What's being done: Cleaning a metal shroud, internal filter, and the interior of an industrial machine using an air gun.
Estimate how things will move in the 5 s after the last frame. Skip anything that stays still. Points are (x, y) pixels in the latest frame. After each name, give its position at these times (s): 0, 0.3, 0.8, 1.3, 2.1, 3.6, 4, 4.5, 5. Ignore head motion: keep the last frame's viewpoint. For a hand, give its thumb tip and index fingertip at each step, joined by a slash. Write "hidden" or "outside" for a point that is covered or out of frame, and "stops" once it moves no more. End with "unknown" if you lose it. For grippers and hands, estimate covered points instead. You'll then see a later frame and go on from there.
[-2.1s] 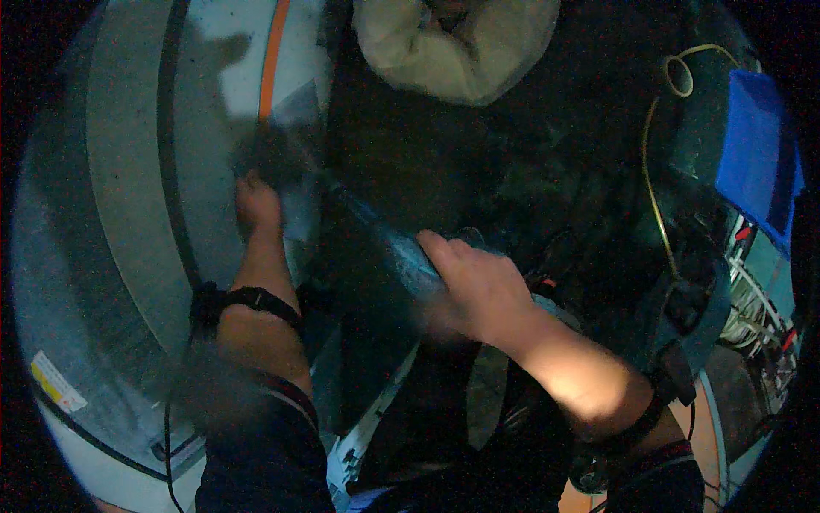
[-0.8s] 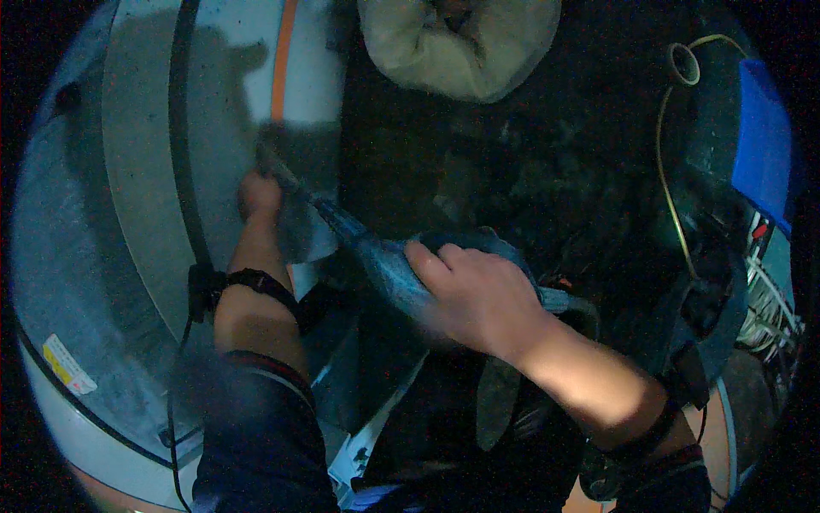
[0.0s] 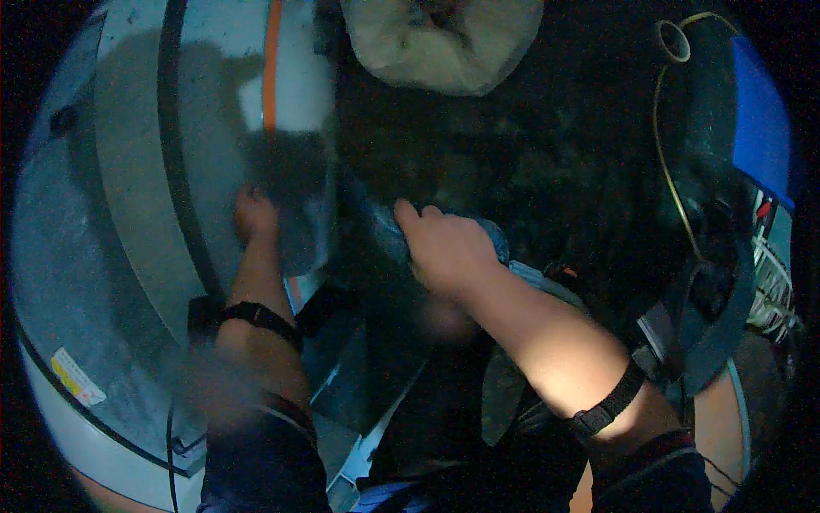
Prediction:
blue spray gun: (389, 231) (367, 235) (376, 241) (410, 248) (367, 297) (406, 246) (439, 235) (470, 275) (399, 267)
translucent mesh filter sheet: (290, 199) (278, 199) (273, 173) (277, 149) (271, 132) (288, 151) (275, 154) (307, 161) (302, 137)
left hand: (259, 188)/(251, 186) (248, 195)/(237, 194) (244, 189)/(232, 189) (260, 161)/(249, 153) (250, 170)/(238, 179) (275, 203)/(283, 207) (256, 200)/(272, 201) (277, 194)/(259, 176) (265, 174)/(256, 171)
right hand: (424, 259)/(403, 208) (408, 248)/(388, 209) (413, 253)/(395, 210) (445, 267)/(424, 220) (409, 316)/(380, 274) (441, 262)/(423, 221) (468, 272)/(459, 216) (486, 304)/(482, 245) (437, 301)/(420, 243)

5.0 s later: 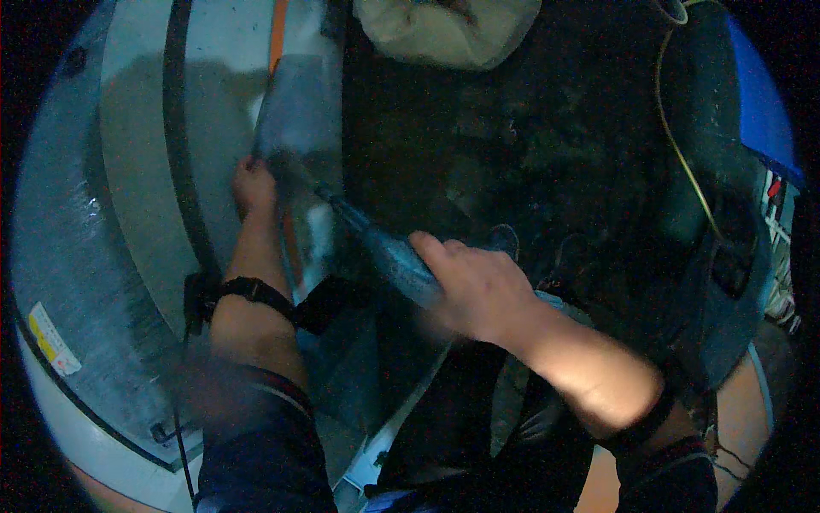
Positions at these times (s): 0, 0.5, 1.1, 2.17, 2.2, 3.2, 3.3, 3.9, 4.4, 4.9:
blue spray gun: (400, 264) (385, 251) (405, 232) (436, 220) (434, 222) (401, 263) (396, 254) (405, 240) (423, 240) (471, 232)
translucent mesh filter sheet: (300, 126) (330, 134) (339, 152) (319, 163) (315, 160) (284, 114) (278, 111) (286, 142) (305, 165) (332, 150)
left hand: (260, 163)/(251, 160) (275, 153)/(267, 152) (268, 153)/(261, 160) (247, 171)/(239, 171) (251, 169)/(243, 169) (259, 179)/(249, 177) (257, 182)/(248, 182) (280, 210)/(275, 207) (312, 232)/(308, 237) (335, 226)/(323, 227)
right hand: (440, 302)/(423, 239) (445, 278)/(410, 221) (453, 236)/(431, 198) (469, 252)/(448, 199) (472, 253)/(453, 199) (444, 277)/(420, 237) (440, 264)/(417, 226) (443, 250)/(422, 215) (455, 253)/(440, 223) (503, 245)/(487, 213)

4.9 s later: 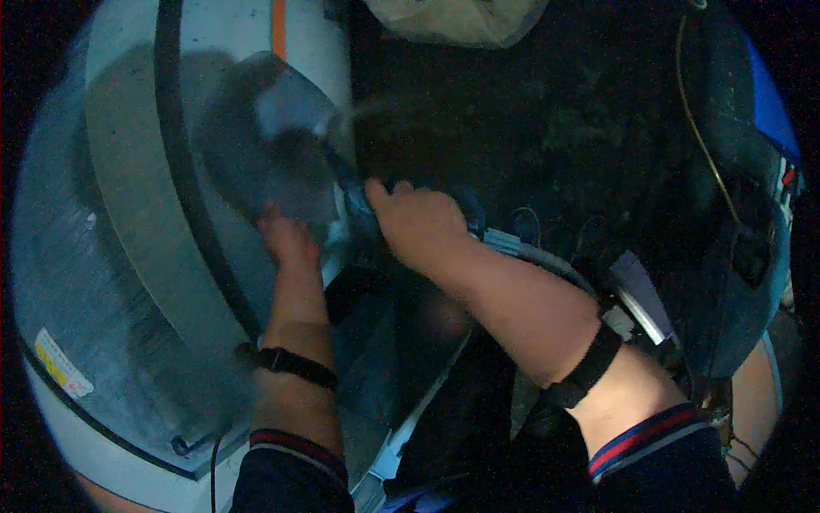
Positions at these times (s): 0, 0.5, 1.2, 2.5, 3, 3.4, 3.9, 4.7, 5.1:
blue spray gun: (361, 205) (385, 201) (329, 216) outside outside hidden hidden hidden hidden
left hand: (270, 203)/(268, 205) (270, 198)/(270, 200) (244, 203)/(245, 201) unknown
right hand: (394, 218)/(382, 187) (424, 217)/(404, 182) (371, 219)/(352, 184) outside outside unknown

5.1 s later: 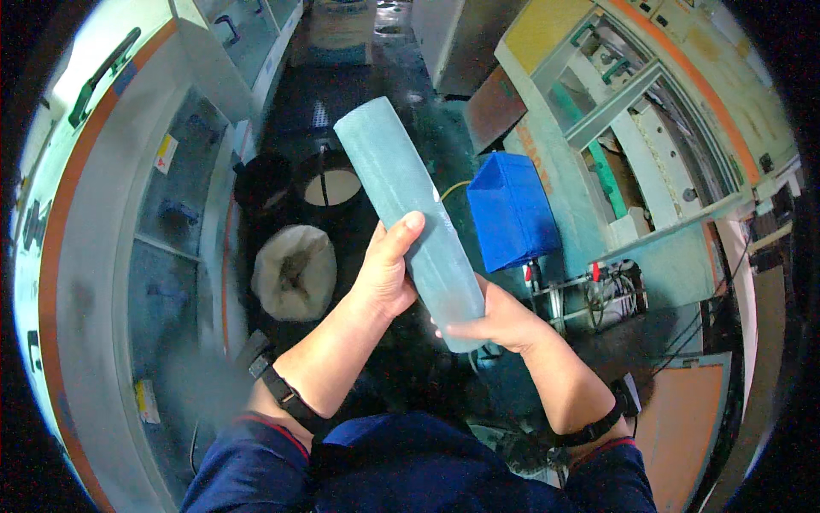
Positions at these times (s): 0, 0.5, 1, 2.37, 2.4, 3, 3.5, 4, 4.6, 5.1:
translucent mesh filter sheet: (410, 224) (470, 210) (477, 192) (432, 245) (430, 249) (412, 277) (413, 263) hidden hidden hidden
gray perforated filter tube: (387, 249) (387, 249) (387, 249) (387, 249) (387, 249) (387, 249) (387, 249) (383, 248) (393, 209) (372, 279)
left hand: (413, 210)/(432, 208) (527, 215)/(493, 185) (521, 208)/(504, 187) (437, 230)/(434, 231) (434, 232)/(435, 236) (401, 267)/(412, 278) (399, 255)/(411, 274) (363, 278)/(360, 290) (405, 243)/(378, 214) (403, 301)/(338, 264)
right hand: (446, 332)/(436, 284) (493, 301)/(491, 259) (466, 283)/(456, 248) (438, 304)/(432, 302) (439, 304)/(433, 304) (433, 287)/(438, 276) (412, 261)/(413, 244) (392, 261)/(386, 243) (430, 211)/(405, 201) (429, 260)/(401, 266)

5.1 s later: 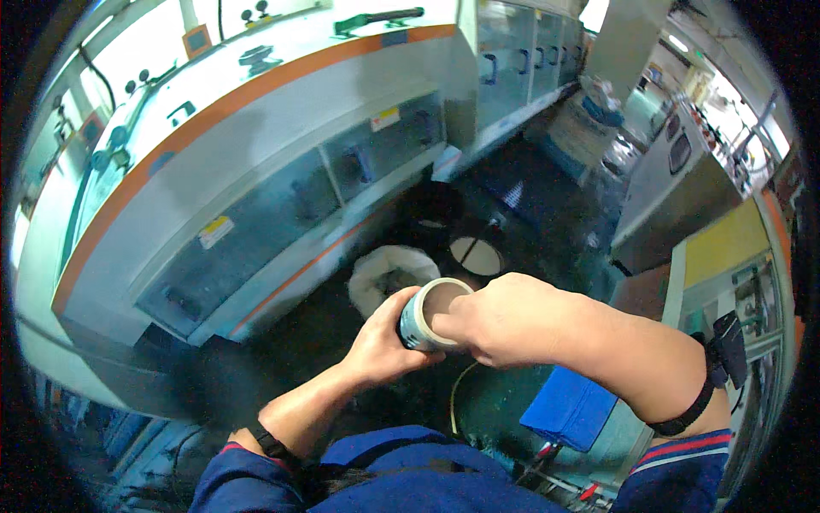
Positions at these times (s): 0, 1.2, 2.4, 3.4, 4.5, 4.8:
gray perforated filter tube: (433, 318) (193, 273) (207, 220) (147, 202) (122, 252) (126, 260)
gray scalloped screw cap: (259, 59) (259, 59) (176, 174) (107, 139) (106, 209) (120, 207)
left hand: (437, 355)/(424, 291) (214, 310)/(206, 257) (219, 218)/(189, 210) (127, 204)/(150, 174) (132, 268)/(102, 252) (138, 275)/(109, 251)
right hand: (477, 340)/(457, 327) (210, 272)/(192, 278) (169, 147)/(162, 153) (118, 105)/(102, 146) (89, 163)/(86, 190) (97, 160)/(95, 181)

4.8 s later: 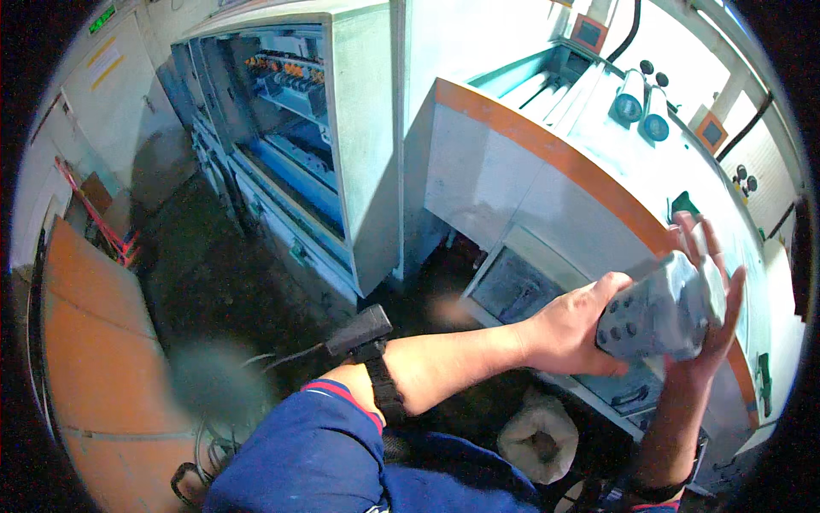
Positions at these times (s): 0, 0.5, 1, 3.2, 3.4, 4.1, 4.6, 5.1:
blue spray gun: hidden hidden hidden hidden hidden hidden (260, 512) outside
gray perforated filter tube: (624, 323) (554, 317) (578, 375) (732, 180) hidden hidden hidden hidden
gray scalloped screw cap: (685, 305) (617, 253) (650, 381) hidden hidden hidden hidden hidden
left hand: (615, 366)/(632, 284) (579, 333)/(566, 266) (564, 413)/(601, 354) (656, 470)/(659, 454) outside (399, 369)/(406, 367) unknown
right hand: (745, 273)/(706, 227) (703, 373)/(671, 334) (655, 415)/(675, 311) unknown

